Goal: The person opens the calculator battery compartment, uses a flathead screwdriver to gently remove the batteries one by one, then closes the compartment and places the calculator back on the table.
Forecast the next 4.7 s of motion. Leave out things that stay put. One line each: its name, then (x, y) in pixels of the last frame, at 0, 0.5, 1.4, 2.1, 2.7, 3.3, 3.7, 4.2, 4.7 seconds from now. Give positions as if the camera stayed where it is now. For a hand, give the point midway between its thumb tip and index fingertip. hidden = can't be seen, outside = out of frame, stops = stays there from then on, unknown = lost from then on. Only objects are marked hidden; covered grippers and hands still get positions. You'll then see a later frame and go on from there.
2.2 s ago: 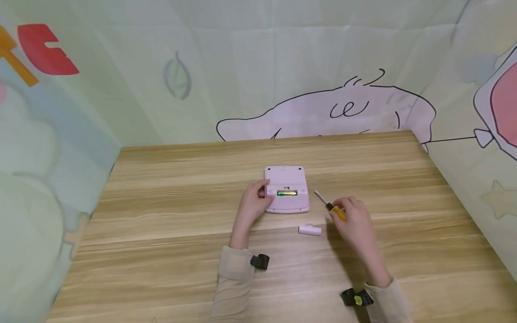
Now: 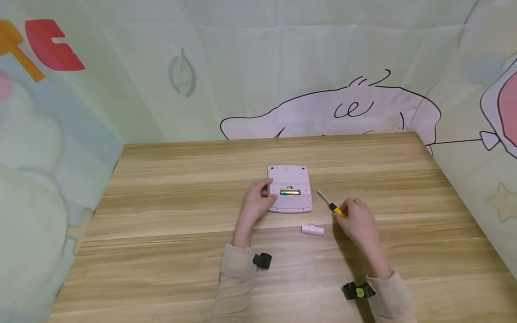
yellow-handled screwdriver: (338, 212) (338, 210) (336, 210) (334, 210) (329, 211) (325, 210) (324, 208) stops
right hand: (327, 213) (327, 212) (326, 211) (322, 211) (317, 212) (314, 211) (313, 210) stops

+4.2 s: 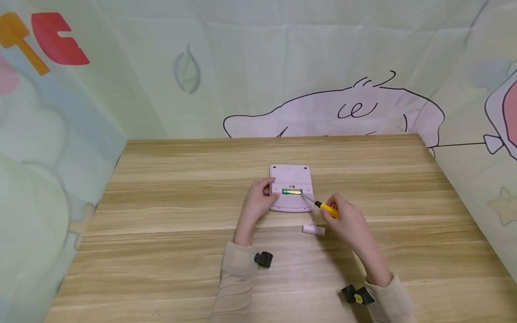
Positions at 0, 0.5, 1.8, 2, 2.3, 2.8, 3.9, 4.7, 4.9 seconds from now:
yellow-handled screwdriver: (326, 207) (324, 205) (319, 198) (318, 197) (317, 196) (314, 194) (325, 198) stops
right hand: (314, 208) (313, 206) (308, 200) (307, 199) (306, 197) (304, 196) (315, 200) (315, 204) (316, 205)

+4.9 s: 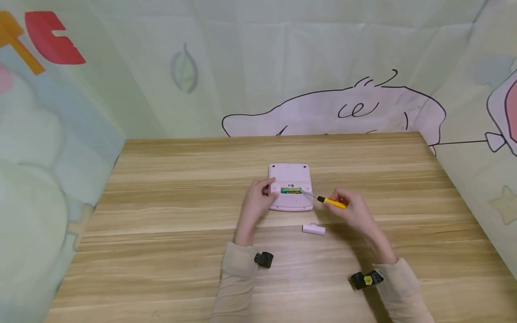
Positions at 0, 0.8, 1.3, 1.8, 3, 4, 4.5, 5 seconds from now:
yellow-handled screwdriver: (328, 201) (329, 203) (329, 203) (329, 205) (340, 207) (348, 211) (352, 210) (356, 212)
right hand: (317, 205) (318, 205) (317, 207) (318, 207) (327, 208) (336, 212) (341, 211) (344, 213)

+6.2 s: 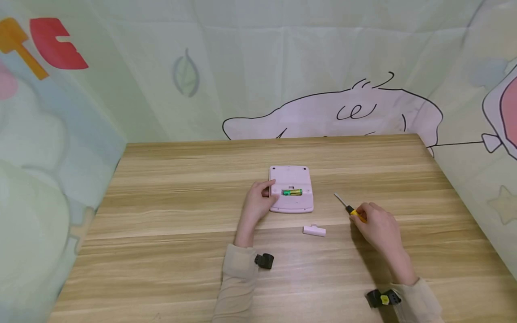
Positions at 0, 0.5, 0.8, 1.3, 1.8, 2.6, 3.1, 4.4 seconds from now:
right hand: (344, 214) (344, 215) (344, 216) (344, 215) (344, 210) (338, 204) (331, 200) (305, 201)

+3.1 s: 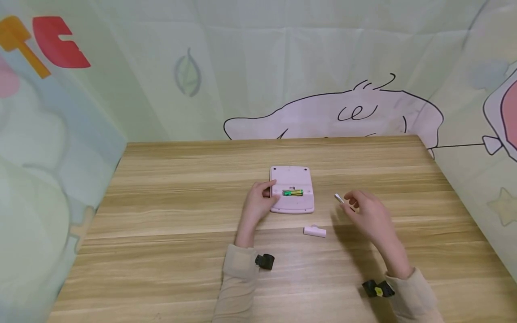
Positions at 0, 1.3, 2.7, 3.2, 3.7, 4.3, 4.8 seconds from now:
right hand: (332, 201) (306, 202) (290, 195) (287, 194) stops

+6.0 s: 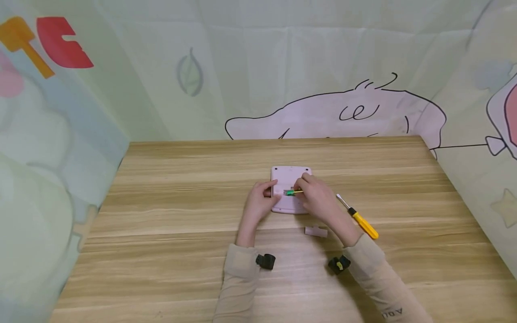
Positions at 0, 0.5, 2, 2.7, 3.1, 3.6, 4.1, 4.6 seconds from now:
green and gold battery: (296, 192) (299, 193) (314, 193) (321, 197) (324, 198) (327, 204) (328, 207) (330, 208)
right hand: (286, 192) (290, 193) (305, 192) (313, 196) (316, 199) (317, 204) (320, 207) (321, 208)

